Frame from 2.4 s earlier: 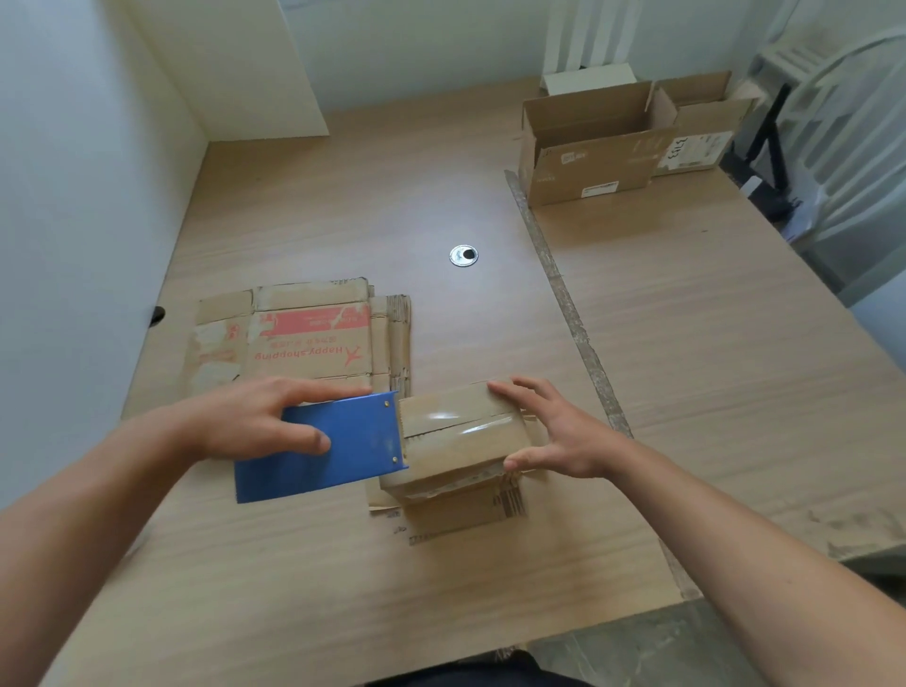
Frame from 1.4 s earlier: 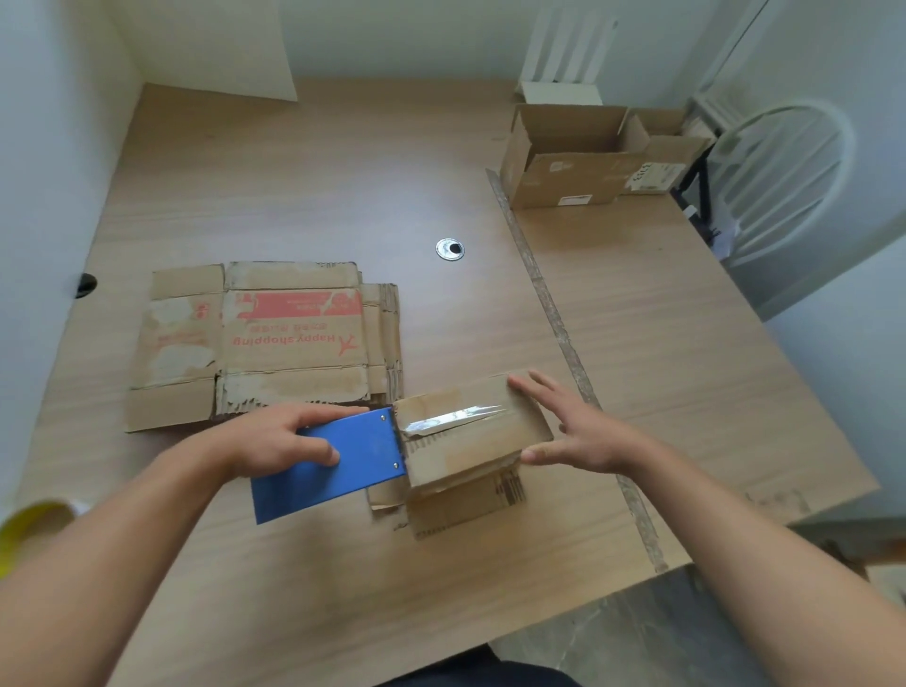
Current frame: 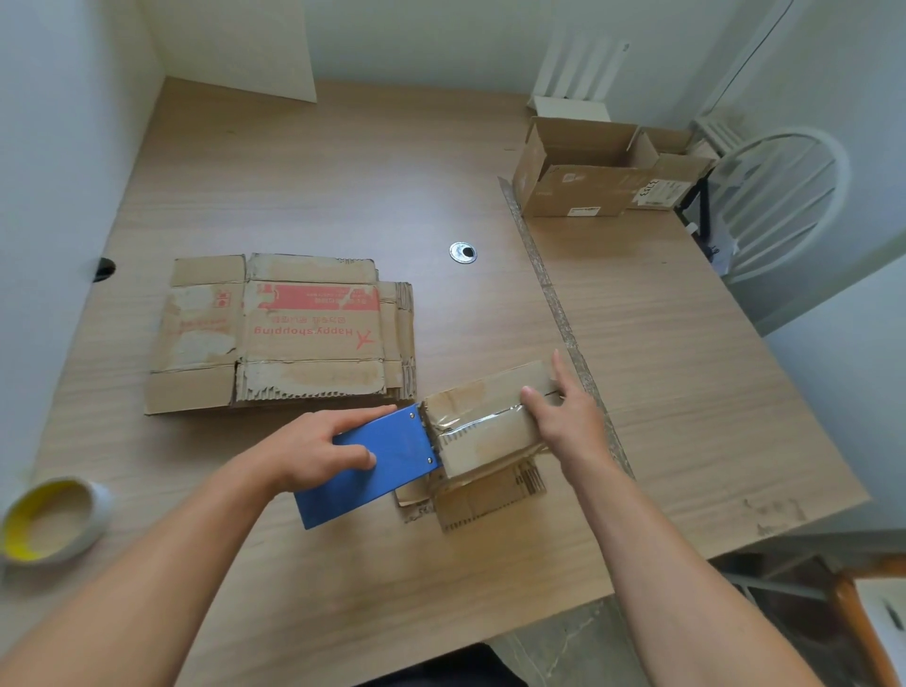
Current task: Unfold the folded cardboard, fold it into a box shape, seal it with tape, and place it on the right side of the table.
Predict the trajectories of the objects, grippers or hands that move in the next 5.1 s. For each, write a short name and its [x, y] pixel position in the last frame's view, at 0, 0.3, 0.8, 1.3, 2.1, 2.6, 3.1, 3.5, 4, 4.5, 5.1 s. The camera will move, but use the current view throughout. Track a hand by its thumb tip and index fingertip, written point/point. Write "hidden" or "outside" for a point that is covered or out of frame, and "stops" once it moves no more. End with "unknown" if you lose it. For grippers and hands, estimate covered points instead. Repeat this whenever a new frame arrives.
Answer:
small brown cardboard box: [484, 439] [485, 442] [492, 439] [494, 438] [494, 444] [489, 433] [481, 409] [501, 411] [509, 411] stops
blue tape dispenser: [368, 465] [381, 480] [365, 514] [389, 503] [395, 507] [341, 507] [382, 473] [418, 448] [442, 442] [450, 456] [410, 490]
left hand: [374, 454]/[403, 408] [386, 468]/[415, 421] [361, 509]/[390, 455] [396, 494]/[426, 450] [407, 478]/[417, 453] [344, 492]/[358, 429] [374, 491]/[391, 416] [416, 479]/[443, 420] [438, 474]/[463, 416] [440, 486]/[469, 407] [421, 479]/[457, 422]
right hand: [520, 388]/[553, 352] [543, 380]/[551, 357] [464, 423]/[467, 379] [462, 423]/[466, 379] [458, 425]/[460, 382] [446, 457]/[456, 398] [500, 453]/[466, 421] [496, 430]/[476, 382] [498, 420]/[468, 414] [485, 404]/[482, 415] [552, 438]/[550, 451]

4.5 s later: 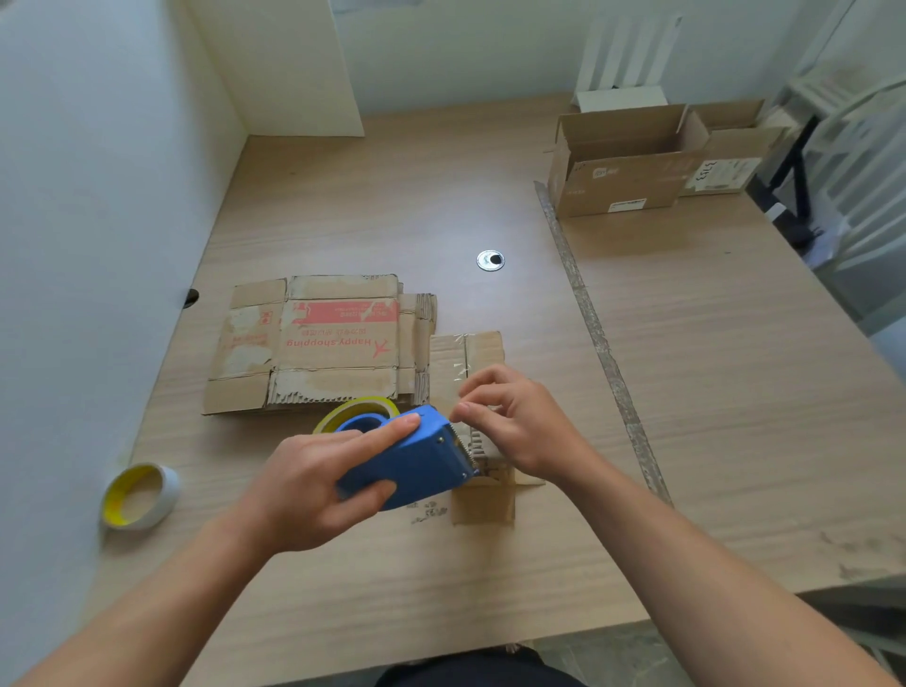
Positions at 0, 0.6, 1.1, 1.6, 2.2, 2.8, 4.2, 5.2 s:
small brown cardboard box: [470, 414] [470, 414] [470, 414] [470, 414] [479, 413] [479, 405] [475, 397] [486, 403]
blue tape dispenser: [396, 456] [366, 487] [384, 477] [390, 472] [393, 472] [398, 472] [380, 444] [393, 421]
left hand: [390, 485]/[414, 409] [376, 477]/[419, 425] [397, 466]/[434, 434] [406, 461]/[443, 431] [407, 465]/[447, 428] [408, 466]/[445, 423] [391, 424]/[416, 377] [418, 418]/[434, 382]
right hand: [453, 408]/[448, 419] [537, 445]/[534, 458] [536, 449]/[536, 462] [526, 439]/[539, 436] [512, 441]/[499, 413] [511, 443]/[498, 416] [484, 438]/[470, 414] [472, 431]/[472, 412]

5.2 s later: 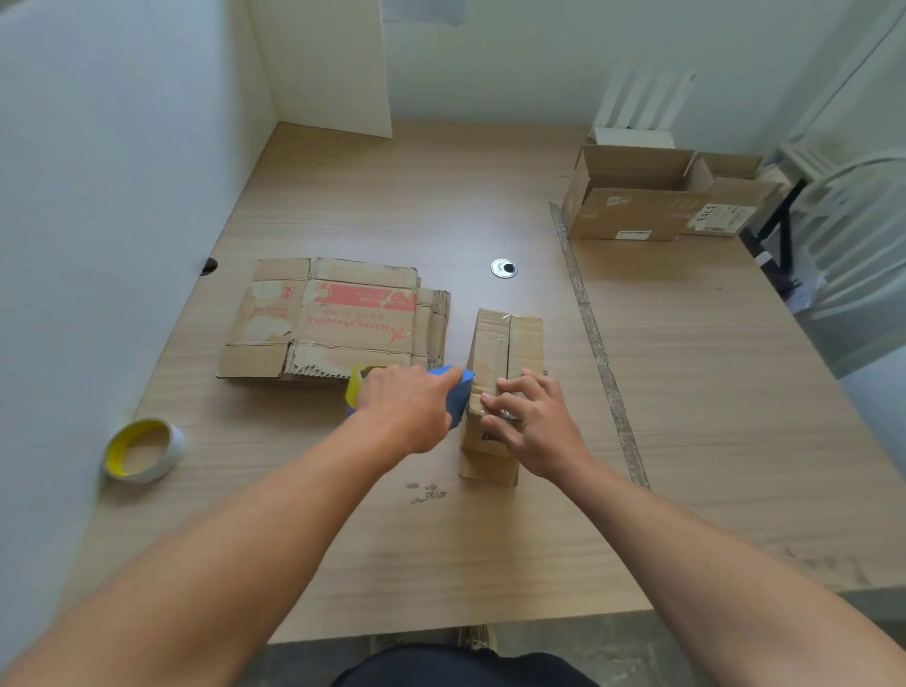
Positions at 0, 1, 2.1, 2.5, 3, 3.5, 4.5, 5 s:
small brown cardboard box: [503, 390] [510, 391] [531, 394] [523, 387] [513, 388] stops
blue tape dispenser: [415, 397] [402, 409] [400, 398] [400, 401] [441, 408] [452, 405] [444, 436] [429, 407]
left hand: [441, 395]/[456, 366] [406, 397]/[414, 347] [403, 385]/[416, 333] [402, 394]/[419, 341] [434, 430]/[466, 373] [447, 436]/[486, 386] [437, 436]/[481, 388] [449, 399]/[482, 377]
right hand: [484, 417]/[484, 400] [484, 424]/[495, 367] [506, 416]/[492, 369] [491, 422]/[487, 391] [521, 420]/[511, 390] [515, 402]/[499, 400] [598, 426]/[599, 444] [581, 418]/[590, 438]

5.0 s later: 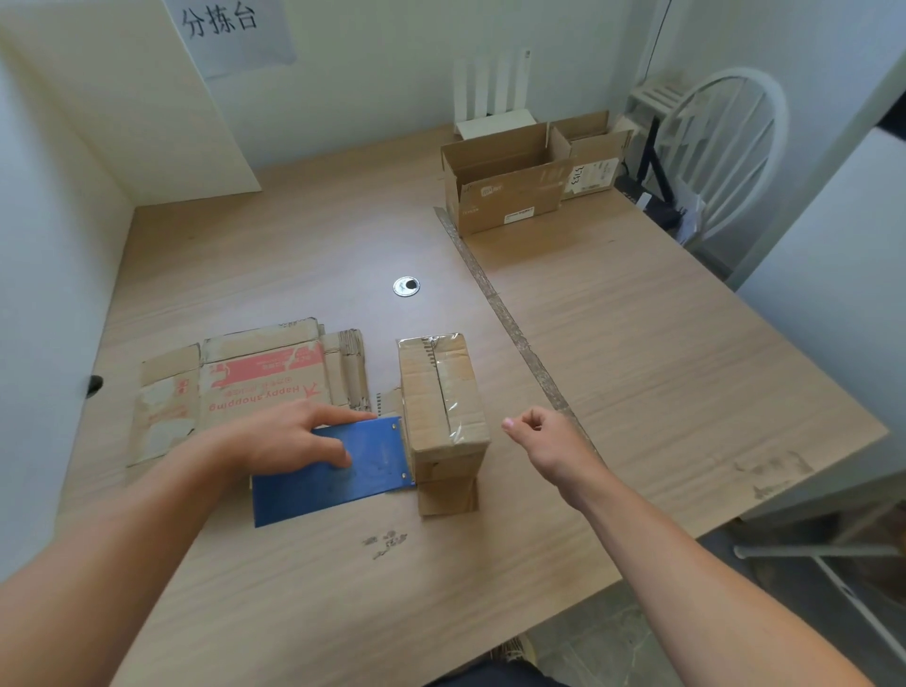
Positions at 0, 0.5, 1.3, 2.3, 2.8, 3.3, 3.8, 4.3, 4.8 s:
small brown cardboard box: [442, 412] [442, 412] [442, 412] [442, 412] [429, 396] [424, 396] [425, 396] [424, 396] [415, 422]
blue tape dispenser: [335, 470] [335, 466] [334, 464] [346, 467] [288, 485] [313, 447] [325, 452] [288, 497] [240, 553]
left hand: [353, 455]/[385, 418] [350, 452]/[380, 419] [352, 452]/[384, 416] [358, 450]/[382, 406] [310, 469]/[337, 422] [328, 422]/[338, 378] [328, 436]/[329, 385] [318, 519]/[305, 455] [275, 587]/[266, 514]
right hand: [503, 418]/[516, 435] [477, 423]/[476, 440] [468, 429]/[482, 437] [442, 412]/[448, 373] [430, 431]/[416, 404] [422, 432]/[415, 405] [409, 437]/[412, 413] [403, 434]/[411, 411] [371, 451]/[395, 415]

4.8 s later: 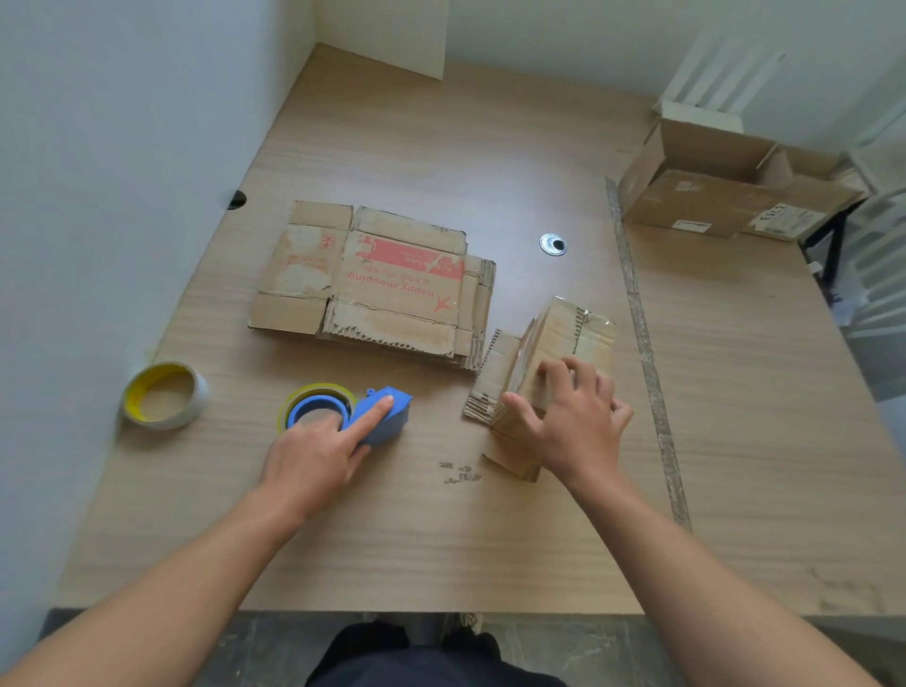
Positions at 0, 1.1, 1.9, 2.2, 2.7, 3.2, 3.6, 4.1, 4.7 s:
small brown cardboard box: [549, 382] [535, 409] [548, 404] [546, 405] [551, 412] [551, 409] [554, 413] [558, 416] [586, 395]
blue tape dispenser: [344, 421] [339, 440] stops
left hand: [359, 464]/[381, 398] [505, 448]/[476, 394] [541, 390]/[475, 374] [502, 391]/[472, 374] [502, 426]/[483, 393] [504, 416]/[478, 393] [514, 398]/[492, 375] [517, 389]/[498, 363] [530, 376]/[532, 370]
right hand: [508, 390]/[538, 367] [588, 361]/[595, 334] [565, 385]/[598, 377] [596, 378]/[599, 390] [608, 423]/[601, 389] [609, 404]/[604, 384] [610, 381]/[604, 364] [601, 369]/[594, 370] [642, 374]/[644, 346]

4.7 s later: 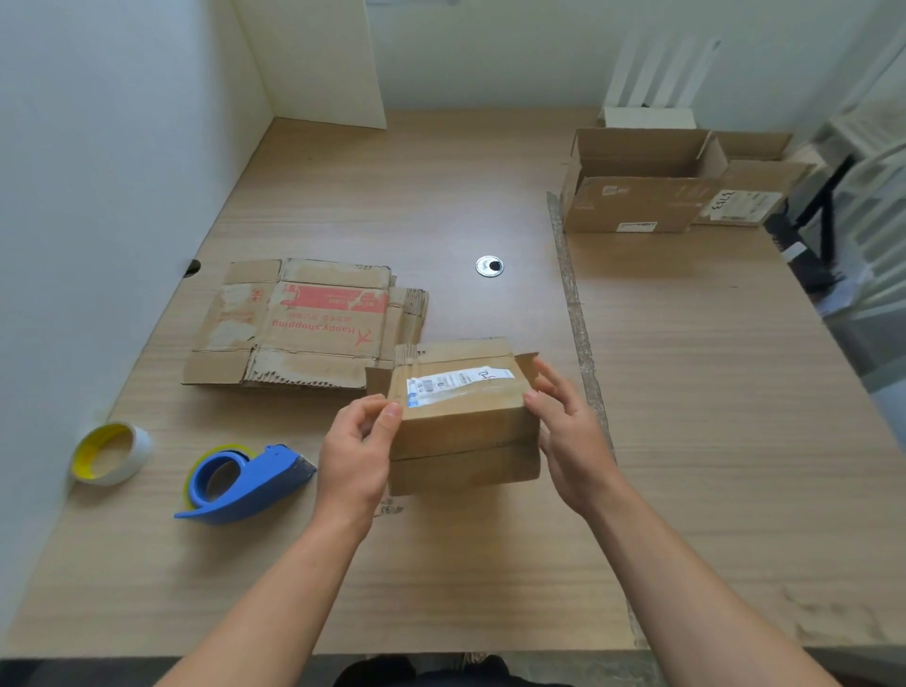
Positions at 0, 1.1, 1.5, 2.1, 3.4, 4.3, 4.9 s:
small brown cardboard box: [462, 418] [469, 437] [465, 430] [465, 420] [462, 416] stops
left hand: [394, 405]/[396, 399] [430, 461]/[397, 390] [412, 381]/[389, 369] [433, 360]/[411, 352] [397, 382]/[364, 337] [408, 434]/[394, 389] [412, 432]/[393, 381]
right hand: [522, 391]/[525, 362] [537, 419]/[539, 379] [523, 433]/[533, 387] [526, 430]/[533, 383] [539, 408]/[537, 369] [520, 425]/[529, 383] [514, 434]/[534, 379]

